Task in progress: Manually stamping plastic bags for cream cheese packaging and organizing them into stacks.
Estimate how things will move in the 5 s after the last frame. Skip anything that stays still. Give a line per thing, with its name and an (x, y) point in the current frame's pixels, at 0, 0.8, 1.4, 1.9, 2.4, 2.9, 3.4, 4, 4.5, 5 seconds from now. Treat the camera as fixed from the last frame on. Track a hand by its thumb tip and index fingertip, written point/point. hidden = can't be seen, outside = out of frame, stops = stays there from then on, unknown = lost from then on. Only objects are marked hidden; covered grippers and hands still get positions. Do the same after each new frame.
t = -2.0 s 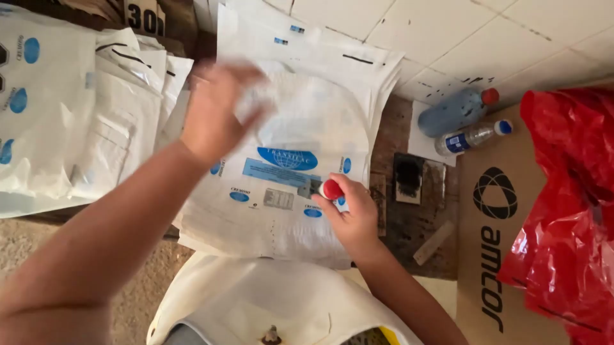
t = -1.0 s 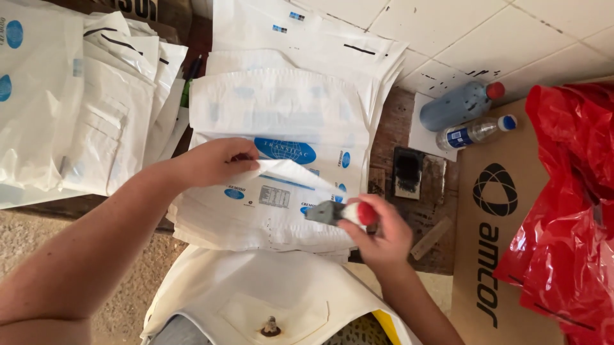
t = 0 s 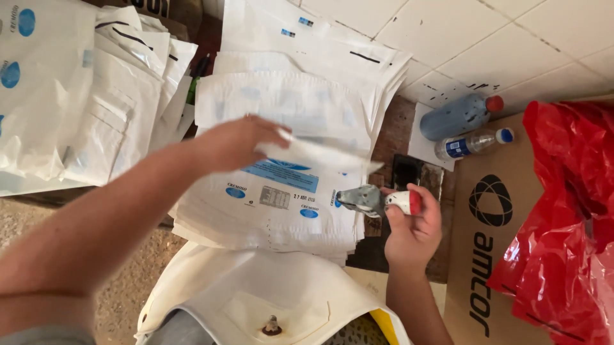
date stamp with red-topped handle: (378, 200) (384, 218) (322, 183) (390, 210) (398, 226) (340, 204) (345, 171) (325, 187) (366, 172) (321, 187)
white plastic bag with blue print: (273, 196) (274, 188) (276, 171) hidden hidden hidden hidden hidden hidden hidden
white plastic bag with blue print: hidden hidden hidden (274, 193) (274, 194) (301, 131) (286, 121) hidden hidden hidden
white plastic bag with blue print: hidden hidden hidden hidden hidden (274, 195) (278, 188) (304, 130) (283, 126) hidden
white plastic bag with blue print: hidden hidden hidden hidden hidden hidden hidden (276, 194) (280, 188) (305, 129)
left hand: (263, 157)/(287, 148) (260, 197)/(262, 200) (259, 213)/(274, 195) (247, 203)/(244, 198) (250, 200)/(249, 201) (261, 108)/(257, 105) (252, 202)/(263, 190) (268, 104)/(265, 92) (256, 196)/(259, 183) (259, 94)/(258, 77)
right hand: (388, 206)/(411, 189) (401, 225)/(414, 206) (324, 186)/(341, 165) (406, 214)/(423, 199) (417, 232)/(428, 216) (337, 213)/(361, 191) (348, 172)/(370, 154) (317, 195)/(337, 175) (377, 174)/(396, 156) (314, 195)/(332, 175)

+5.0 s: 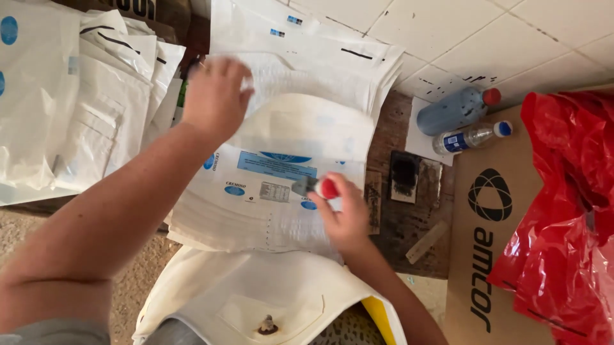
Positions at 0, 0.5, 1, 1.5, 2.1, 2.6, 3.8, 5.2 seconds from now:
date stamp with red-topped handle: (316, 187) (341, 183) (308, 181) (309, 184) (309, 188) (309, 188) (457, 192) (434, 170)
white plastic bag with blue print: (297, 129) (281, 120) hidden hidden hidden hidden hidden hidden
left hand: (250, 94)/(247, 77) (315, 206)/(340, 146) (313, 199)/(317, 152) (310, 198)/(315, 155) (310, 200)/(320, 160) (310, 205)/(319, 159) (243, 214)/(267, 192) (217, 194)/(220, 196)
right hand: (309, 195)/(326, 175) (358, 161)/(345, 159) (330, 203)/(332, 195) (327, 203)/(327, 200) (330, 203)/(328, 204) (344, 203)/(334, 206) (445, 195)/(473, 187) (441, 176)/(468, 161)

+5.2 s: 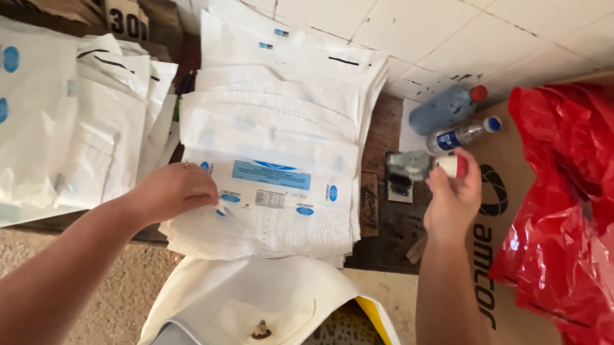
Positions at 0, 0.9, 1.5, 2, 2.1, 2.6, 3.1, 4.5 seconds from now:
date stamp with red-topped handle: (425, 165) (314, 183) (317, 207) (325, 187) (337, 192) (305, 207) (346, 190) (421, 163)
white plastic bag with blue print: hidden (266, 201) (275, 159) hidden hidden hidden hidden hidden
white plastic bag with blue print: hidden hidden (262, 208) (262, 208) (265, 207) (273, 144) (260, 144) hidden
left hand: (214, 200)/(217, 201) (221, 210)/(230, 200) (227, 157)/(234, 162) (222, 224)/(233, 208) (229, 216)/(230, 208) (203, 118)/(196, 110) (227, 215)/(226, 211) (201, 236)/(212, 225)
right hand: (433, 170)/(458, 153) (315, 187)/(332, 163) (317, 216)/(335, 189) (332, 192)/(352, 166) (342, 197)/(363, 170) (301, 216)/(315, 194) (353, 192)/(374, 165) (427, 166)/(442, 148)

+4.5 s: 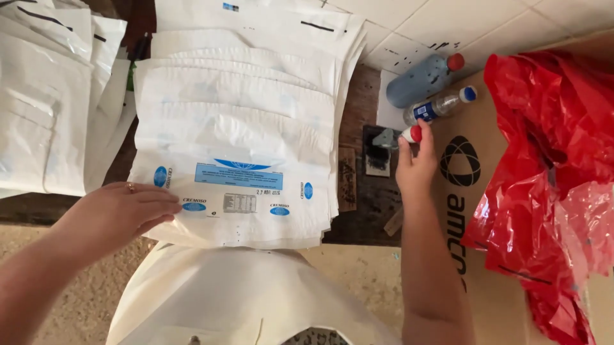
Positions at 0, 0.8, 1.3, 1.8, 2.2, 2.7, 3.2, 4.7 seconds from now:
date stamp with red-topped handle: (398, 137) (409, 163) (275, 202) (362, 196) (352, 234) (279, 190) (338, 188) (348, 215)
white plastic bag with blue print: (238, 196) (236, 193) (235, 140) hidden hidden hidden hidden hidden
white plastic bag with blue print: hidden hidden (235, 210) (235, 210) (234, 194) (239, 178) (237, 162) hidden
white plastic bag with blue print: hidden hidden hidden hidden (207, 229) (207, 229) (207, 229) (241, 194)
left hand: (167, 219)/(179, 208) (179, 200)/(164, 197) (194, 233)/(218, 194) (182, 224)/(185, 219) (179, 192)/(164, 197) (175, 205)/(164, 203) (189, 161)/(185, 154) (213, 191)/(213, 194)
right hand: (403, 140)/(419, 121) (431, 167)/(440, 149) (271, 210)/(284, 188) (378, 200)/(400, 180) (368, 247)/(383, 213) (277, 197)/(287, 180) (354, 192)/(371, 171) (362, 222)/(374, 197)

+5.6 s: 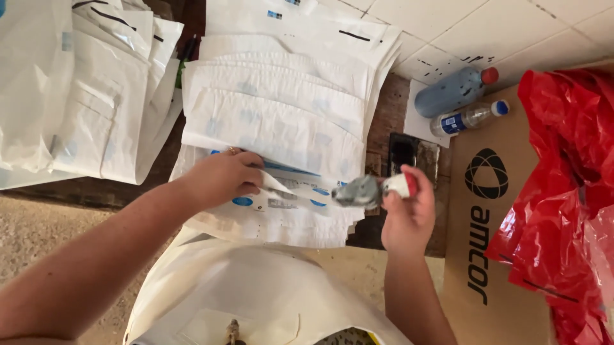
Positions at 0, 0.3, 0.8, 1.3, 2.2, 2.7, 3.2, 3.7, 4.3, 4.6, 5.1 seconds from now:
date stamp with red-topped handle: (374, 190) (329, 197) (357, 167) (327, 206) (434, 143) (425, 139) (397, 180) (310, 175) (376, 179) (323, 200) (316, 171)
white plastic bag with blue print: (278, 184) (297, 163) hidden hidden hidden hidden hidden hidden hidden hidden hidden
white plastic bag with blue print: hidden (275, 205) (277, 176) (297, 166) (289, 140) (289, 140) hidden hidden hidden hidden hidden
white plastic bag with blue print: hidden hidden hidden (276, 202) (276, 202) (279, 197) (287, 158) (302, 134) hidden hidden hidden
white plastic bag with blue print: hidden hidden hidden hidden hidden hidden (273, 193) (273, 193) (279, 182) (289, 168) (286, 164)
left hand: (256, 193)/(257, 187) (252, 170)/(255, 167) (241, 203)/(248, 194) (252, 163)/(253, 162) (246, 233)/(267, 185) (250, 205)/(249, 203) (262, 159)/(254, 155) (246, 103)/(277, 88) (262, 184)/(260, 180) (268, 162)/(268, 163) (257, 203)/(271, 194)
right hand: (384, 191)/(405, 167) (326, 204)/(343, 183) (366, 172)/(386, 150) (326, 214)/(347, 192) (439, 148)/(463, 130) (428, 142)/(447, 125) (414, 194)/(442, 168) (306, 183)/(318, 165) (392, 183)/(413, 162) (325, 208)/(344, 182) (314, 177)/(328, 154)

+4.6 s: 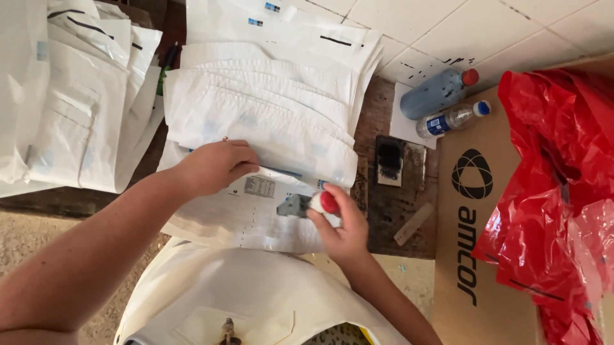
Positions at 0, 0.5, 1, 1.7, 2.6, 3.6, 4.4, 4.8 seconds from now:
date stamp with red-topped handle: (307, 204) (300, 175) (350, 207) (349, 174) (359, 188) (293, 188) (356, 198) (293, 187)
white plastic bag with blue print: hidden hidden (259, 205) (267, 186) (275, 177) (289, 158) hidden hidden
white plastic bag with blue print: hidden hidden hidden hidden hidden (256, 204) (275, 176) (292, 160)
left hand: (253, 167)/(253, 168) (242, 208)/(255, 199) (251, 183)/(253, 179) (246, 201)/(252, 193) (250, 200)/(248, 196) (247, 161)/(246, 163) (247, 171)/(249, 174) (247, 156)/(245, 159)
right hand: (309, 212)/(328, 185) (298, 181)/(311, 158) (359, 214)/(383, 188) (358, 180)/(379, 154) (369, 193)/(392, 168) (288, 195)/(301, 176) (369, 202)/(383, 181) (286, 194)/(300, 175)

